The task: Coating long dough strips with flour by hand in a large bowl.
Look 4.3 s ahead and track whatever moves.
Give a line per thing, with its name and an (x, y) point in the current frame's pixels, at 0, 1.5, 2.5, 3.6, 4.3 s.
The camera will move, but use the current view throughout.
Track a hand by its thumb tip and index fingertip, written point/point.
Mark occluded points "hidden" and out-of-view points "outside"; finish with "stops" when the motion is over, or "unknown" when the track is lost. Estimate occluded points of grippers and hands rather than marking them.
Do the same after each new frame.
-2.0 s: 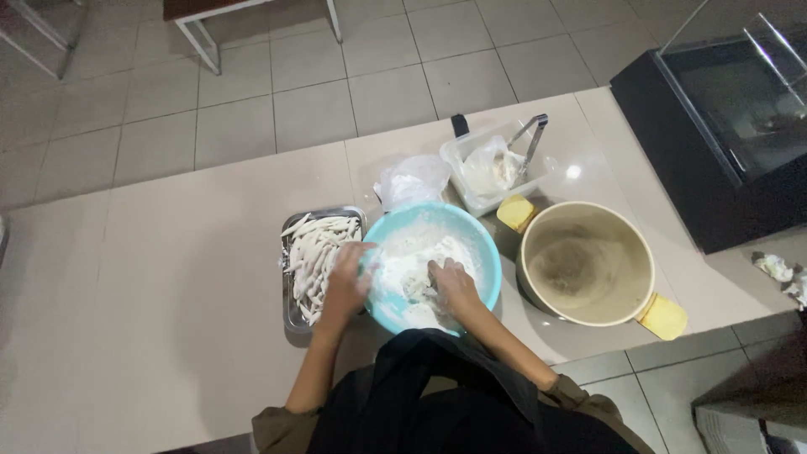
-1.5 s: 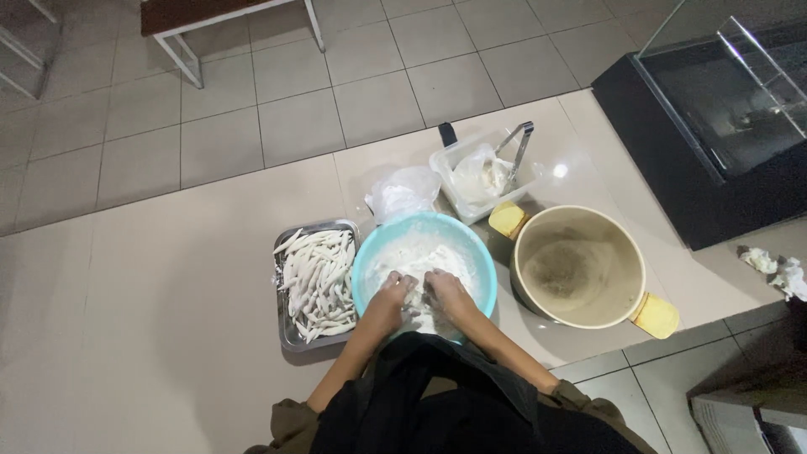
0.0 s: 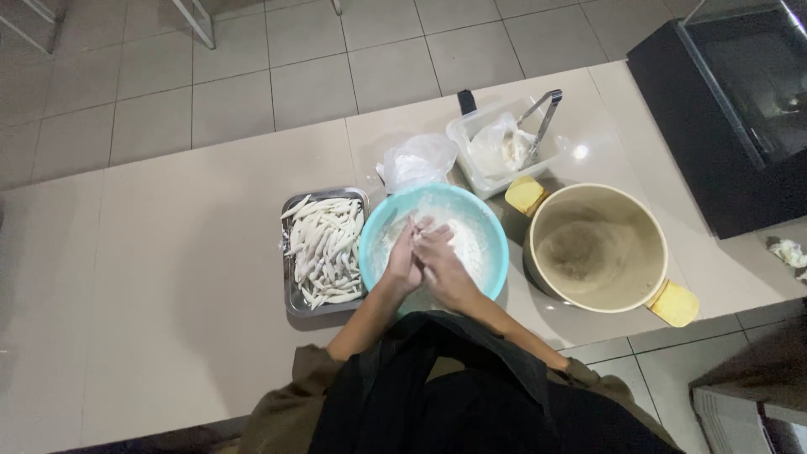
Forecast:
left hand: (411, 220)/(431, 217) (381, 213)/(410, 199) (333, 255)/(331, 221) (425, 267)/(422, 251) (395, 209)/(411, 198)
right hand: (425, 265)/(415, 247) (407, 223)/(402, 192) (420, 269)/(414, 259) (430, 261)/(428, 250) (428, 253)/(420, 232)

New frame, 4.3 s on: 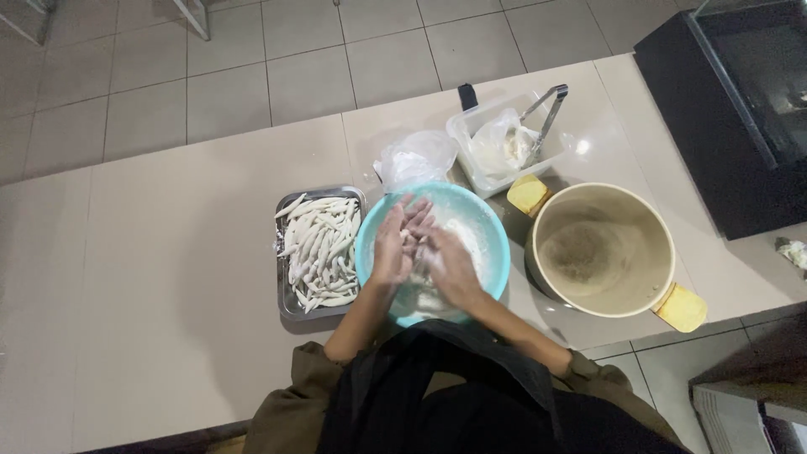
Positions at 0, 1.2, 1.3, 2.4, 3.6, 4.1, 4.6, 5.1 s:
left hand: (394, 207)/(410, 196) (390, 220)/(412, 199) (392, 227)/(412, 196) (345, 244)/(347, 211) (414, 256)/(418, 233) (412, 219)/(431, 210) (389, 220)/(421, 198) (383, 220)/(417, 197)
right hand: (427, 253)/(419, 230) (406, 221)/(416, 181) (389, 250)/(389, 208) (414, 266)/(411, 260) (426, 241)/(426, 227) (433, 221)/(427, 201) (428, 199)/(451, 161) (425, 198)/(444, 161)

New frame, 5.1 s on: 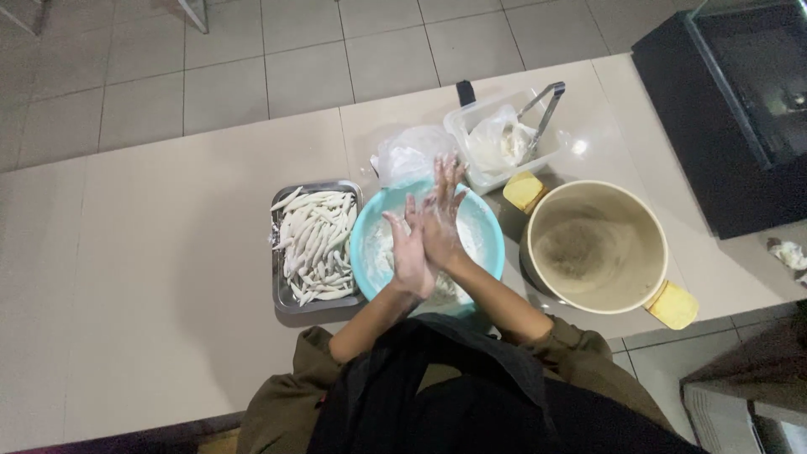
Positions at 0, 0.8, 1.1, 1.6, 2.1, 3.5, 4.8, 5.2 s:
left hand: (381, 217)/(415, 194) (395, 218)/(442, 215) (363, 222)/(369, 217) (325, 252)/(311, 215) (427, 273)/(427, 233) (410, 205)/(425, 194) (377, 209)/(408, 185) (394, 211)/(435, 200)
right hand: (423, 195)/(442, 159) (419, 201)/(431, 162) (417, 271)/(409, 248) (435, 274)/(427, 264) (434, 275)/(432, 262) (433, 246)/(424, 216) (407, 208)/(417, 171) (400, 210)/(415, 165)

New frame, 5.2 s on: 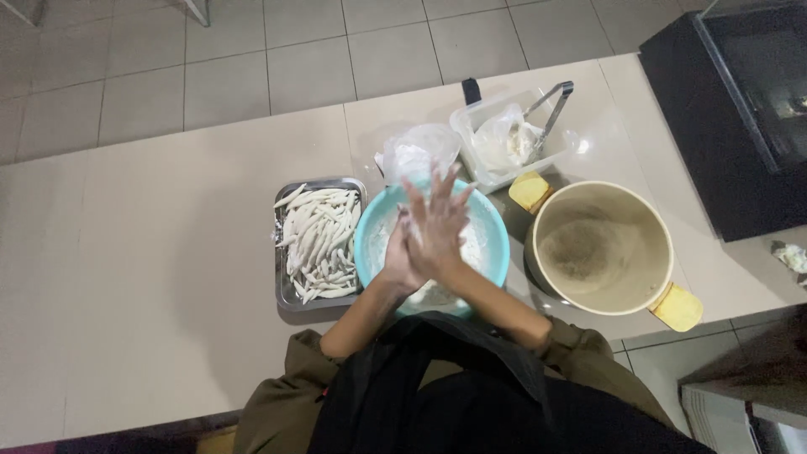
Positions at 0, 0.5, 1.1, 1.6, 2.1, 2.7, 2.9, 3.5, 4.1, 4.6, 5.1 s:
left hand: (397, 211)/(438, 199) (338, 221)/(325, 203) (354, 226)/(348, 207) (410, 253)/(420, 227) (413, 257)/(419, 236) (406, 254)/(420, 234) (410, 255)/(420, 235) (414, 254)/(421, 236) stops
right hand: (403, 209)/(418, 165) (427, 285)/(415, 247) (403, 272)/(390, 227) (431, 260)/(426, 239) (427, 262)/(427, 246) (445, 234)/(436, 234) (458, 225)/(447, 221) (447, 230)/(445, 227) (448, 237)/(434, 229) (449, 236)/(445, 229) (452, 228)/(440, 225)

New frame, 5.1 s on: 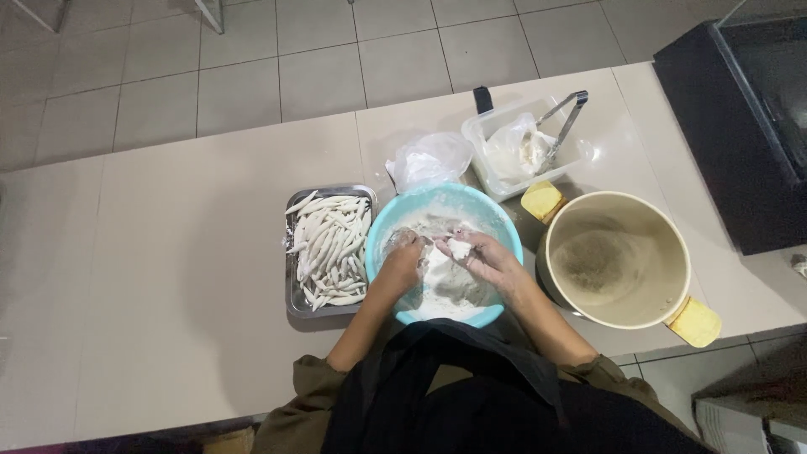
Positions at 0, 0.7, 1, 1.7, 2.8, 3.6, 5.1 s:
white dough lump: (460, 248) (455, 246) (472, 235) (457, 242) (460, 238) (469, 235) (467, 234)
right hand: (461, 237)/(450, 233) (466, 229)/(455, 222) (476, 219)/(461, 223) (470, 218)/(460, 231) (465, 227)/(458, 222) (460, 231)/(459, 235) (467, 226)/(459, 220)

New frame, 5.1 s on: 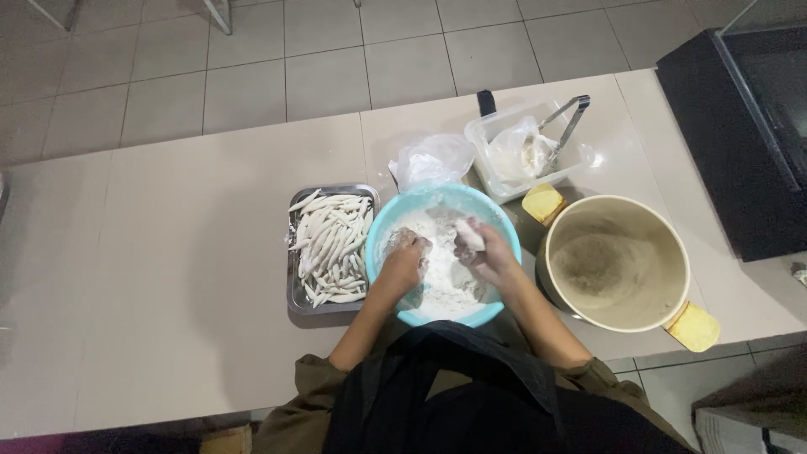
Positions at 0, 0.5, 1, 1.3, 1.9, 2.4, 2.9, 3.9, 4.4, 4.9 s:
white dough lump: (469, 235) (474, 235) (465, 240) (469, 240) (449, 231) (411, 238) (438, 247) (447, 263) (446, 262) (434, 240)
left hand: (426, 262)/(429, 246) (425, 262)/(429, 246) (425, 262)/(431, 246) (424, 261)/(430, 245) (428, 225)/(437, 215) (417, 224)/(423, 230) (450, 246)/(441, 235) (450, 277)/(445, 239) (445, 266)/(440, 255) (417, 216)/(439, 207)
right hand: (470, 226)/(461, 221) (468, 224)/(466, 234) (462, 232)/(453, 225) (465, 233)/(457, 224) (472, 228)/(455, 217) (457, 251)/(450, 242) (462, 244)/(456, 236) (450, 262)/(450, 255) (453, 257)/(449, 250) (446, 250)/(436, 236)

